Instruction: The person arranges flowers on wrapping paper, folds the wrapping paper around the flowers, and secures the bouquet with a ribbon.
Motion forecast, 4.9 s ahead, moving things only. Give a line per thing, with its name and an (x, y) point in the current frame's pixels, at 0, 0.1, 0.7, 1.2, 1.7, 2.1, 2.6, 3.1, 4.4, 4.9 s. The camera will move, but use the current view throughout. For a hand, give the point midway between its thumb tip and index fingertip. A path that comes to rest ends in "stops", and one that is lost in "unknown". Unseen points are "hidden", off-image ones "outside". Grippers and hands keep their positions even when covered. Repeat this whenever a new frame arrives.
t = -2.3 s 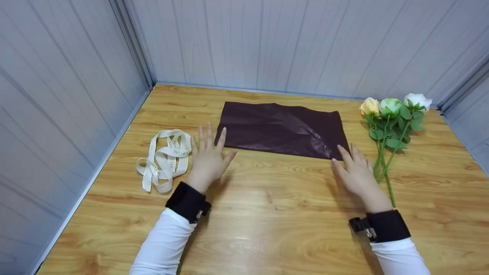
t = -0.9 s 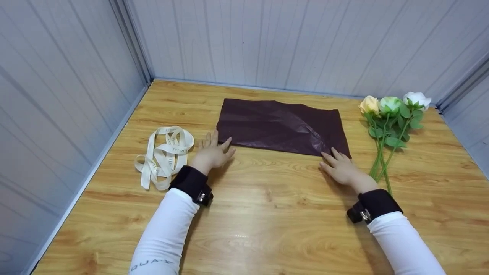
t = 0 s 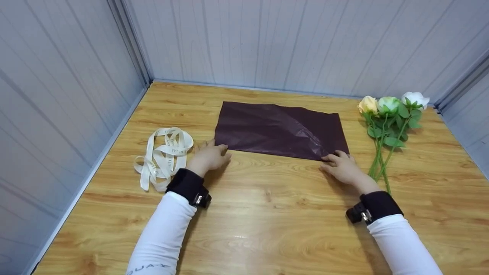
left hand: (227, 148) (227, 149) (226, 153) (220, 154) (217, 151) (214, 142) (207, 147) (208, 139) (211, 131) (206, 121)
right hand: (319, 161) (320, 161) (327, 161) (332, 159) (332, 156) (333, 150) (337, 157) (342, 157) (334, 152) (346, 134)

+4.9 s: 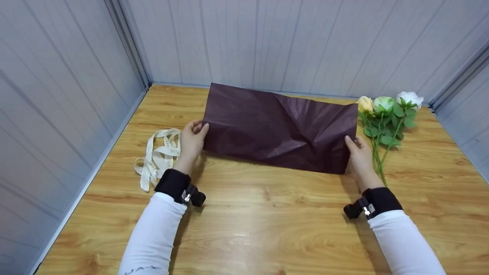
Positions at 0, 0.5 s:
right hand: (343, 132) (361, 130)

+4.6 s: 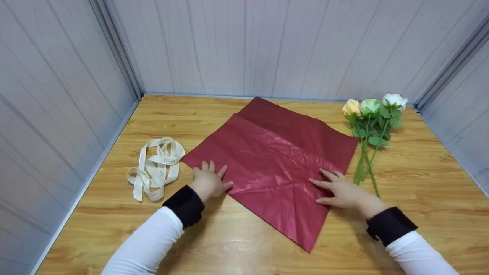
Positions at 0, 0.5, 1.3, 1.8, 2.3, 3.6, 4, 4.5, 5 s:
burgundy wrapping paper: (277, 162) (278, 159) (279, 156) (280, 153) (283, 152) (280, 156) stops
pale green rose: (355, 134) (355, 134) (355, 134) (355, 134) (355, 134) (355, 134) (355, 134) (355, 134) (369, 135)
left hand: (226, 174) (252, 186) (258, 188) (260, 185) (259, 187) (256, 192) stops
right hand: (310, 190) (309, 187) (305, 183) (304, 182) (304, 182) (293, 188) (323, 169) (346, 164) (356, 172)

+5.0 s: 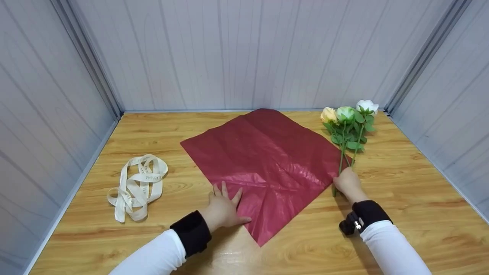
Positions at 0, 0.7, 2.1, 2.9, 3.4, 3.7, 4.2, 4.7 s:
pale green rose: (344, 137) (343, 136) (289, 101) (269, 126) (269, 129) stops
right hand: (338, 176) (335, 173) (282, 148) (268, 158) (268, 165) (268, 167) (272, 165) (294, 162)

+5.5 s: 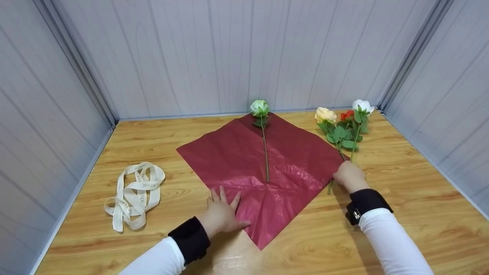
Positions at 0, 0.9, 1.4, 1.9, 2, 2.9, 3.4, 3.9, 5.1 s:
white rose: (358, 132) (357, 133) (354, 123) (350, 94) (347, 87) (302, 74) (277, 115) (272, 125) (272, 131)
right hand: (338, 169) (339, 175) (338, 168) (324, 151) (321, 146) (286, 140) (271, 163) (268, 172) (268, 173)

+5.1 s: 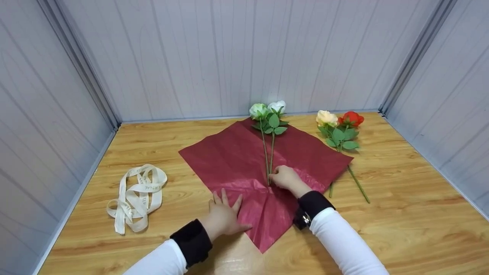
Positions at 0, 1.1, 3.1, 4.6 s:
peach rose: (336, 142) (336, 142) (335, 139) (336, 103)
right hand: (270, 176) (334, 162) (333, 182) (326, 155)

